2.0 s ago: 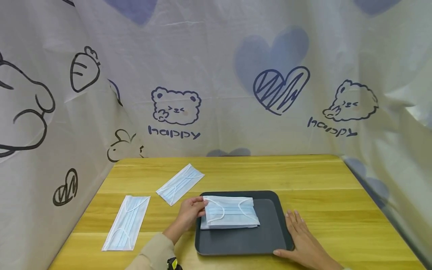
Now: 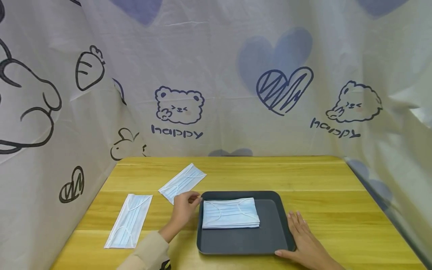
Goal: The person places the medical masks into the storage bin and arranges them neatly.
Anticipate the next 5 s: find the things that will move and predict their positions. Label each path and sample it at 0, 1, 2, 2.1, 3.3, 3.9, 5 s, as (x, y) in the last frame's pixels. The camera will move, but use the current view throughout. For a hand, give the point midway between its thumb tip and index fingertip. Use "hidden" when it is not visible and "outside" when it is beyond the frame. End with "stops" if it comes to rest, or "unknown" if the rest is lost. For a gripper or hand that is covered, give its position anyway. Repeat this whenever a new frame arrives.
left hand: (200, 194) (177, 198) (142, 206) (136, 208) (109, 232) (111, 236) (111, 231)

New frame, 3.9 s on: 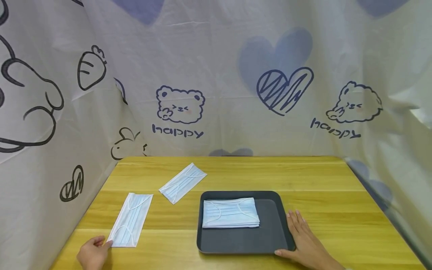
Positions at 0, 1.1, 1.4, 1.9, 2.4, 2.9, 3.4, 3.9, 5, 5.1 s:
light blue medical mask: (131, 220) (132, 218) (131, 217) (130, 216) (131, 214) (134, 215) (137, 210) (143, 209) (172, 206) (176, 206)
left hand: (111, 235) (111, 230) (111, 229) (113, 228) (110, 223) (112, 217) (115, 213) (120, 212) (147, 207) (151, 206)

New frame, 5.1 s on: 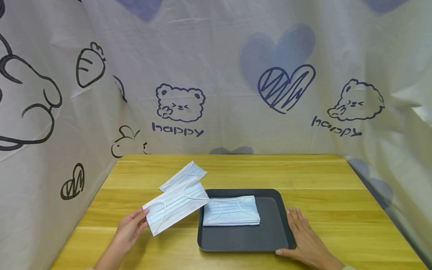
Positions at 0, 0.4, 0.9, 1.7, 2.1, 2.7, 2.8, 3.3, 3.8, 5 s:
light blue medical mask: (176, 205) (189, 208) (201, 207) (223, 206) (230, 206) (231, 208) stops
left hand: (151, 206) (165, 205) (177, 201) (198, 197) (206, 195) (208, 195) (208, 195) (207, 196) (201, 190) (173, 184)

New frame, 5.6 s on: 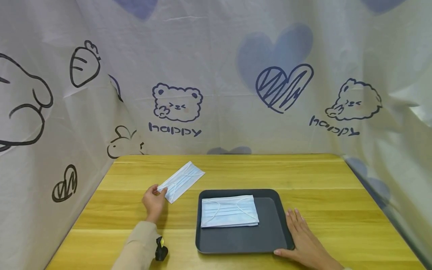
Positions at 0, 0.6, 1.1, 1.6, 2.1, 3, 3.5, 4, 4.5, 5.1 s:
light blue medical mask: (181, 181) (181, 181) (181, 182) (182, 183) (180, 183) (181, 182) (182, 181) (178, 180) (182, 181) (191, 181)

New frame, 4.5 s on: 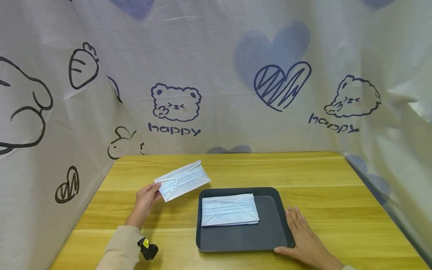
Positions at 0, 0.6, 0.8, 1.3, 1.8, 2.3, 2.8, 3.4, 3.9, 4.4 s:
light blue medical mask: (182, 181) (191, 180) (196, 183) (211, 190) (225, 198) (231, 205) (230, 207) stops
left hand: (164, 181) (169, 180) (173, 182) (189, 187) (202, 192) (209, 195) (208, 195) (206, 194) (205, 195) (196, 192)

